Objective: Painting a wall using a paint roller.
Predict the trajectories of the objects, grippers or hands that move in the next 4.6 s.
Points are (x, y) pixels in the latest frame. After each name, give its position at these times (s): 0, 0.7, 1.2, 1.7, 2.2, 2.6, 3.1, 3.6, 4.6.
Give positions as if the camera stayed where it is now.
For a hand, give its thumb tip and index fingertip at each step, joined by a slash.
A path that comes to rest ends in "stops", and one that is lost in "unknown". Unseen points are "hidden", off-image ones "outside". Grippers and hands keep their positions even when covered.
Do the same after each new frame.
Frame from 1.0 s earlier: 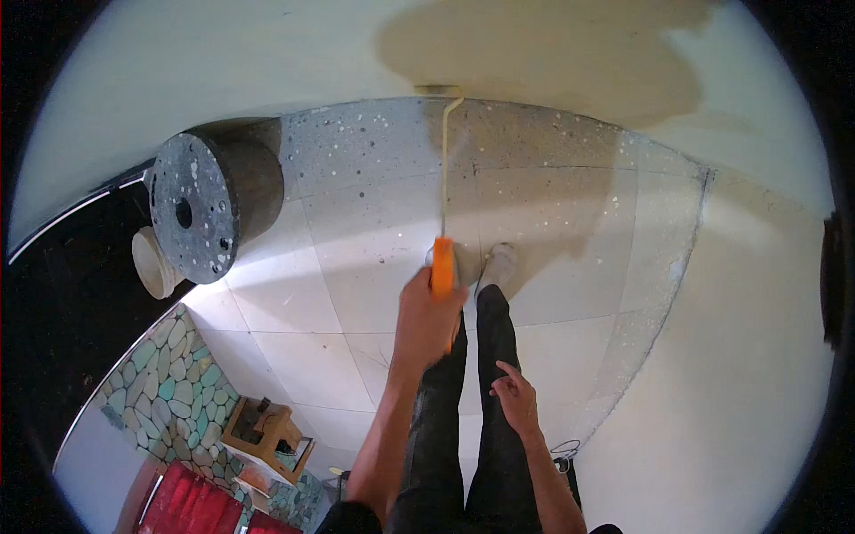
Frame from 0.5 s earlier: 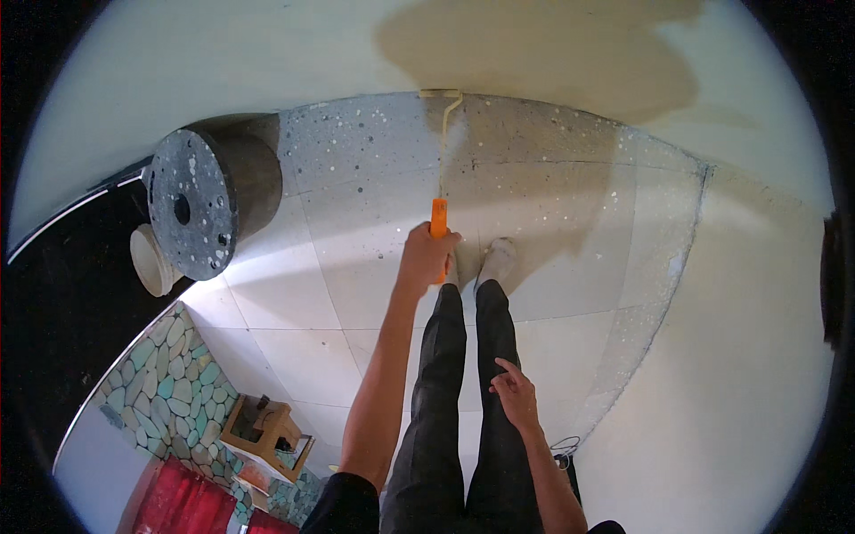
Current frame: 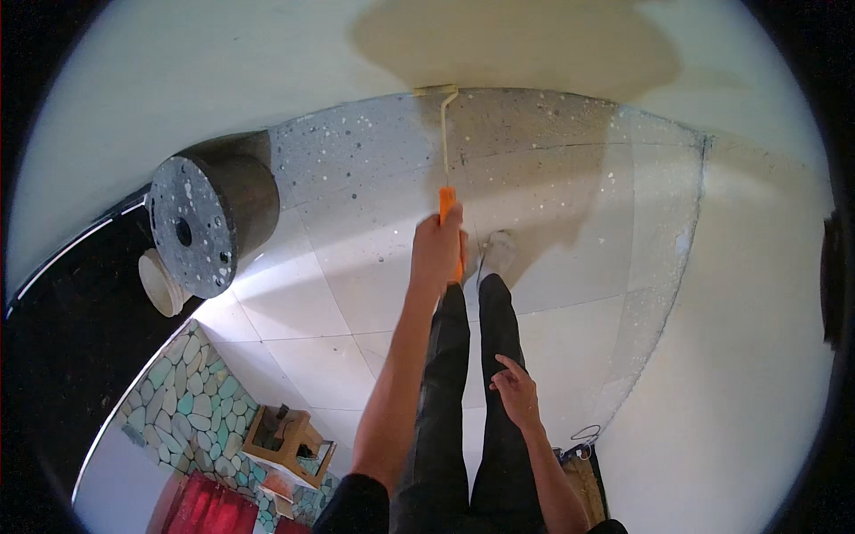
paint roller with orange handle: (446, 182) (483, 216) (472, 231) (470, 263) (460, 257) (462, 260) (453, 270) (441, 241) (436, 238)
left hand: (452, 205)/(456, 229) (495, 256)/(495, 287) (489, 285)/(482, 313) (496, 344)/(484, 359) (480, 331)/(478, 346) (482, 330)/(482, 342) (469, 348)/(472, 352) (462, 307)/(462, 316) (456, 300)/(458, 309)

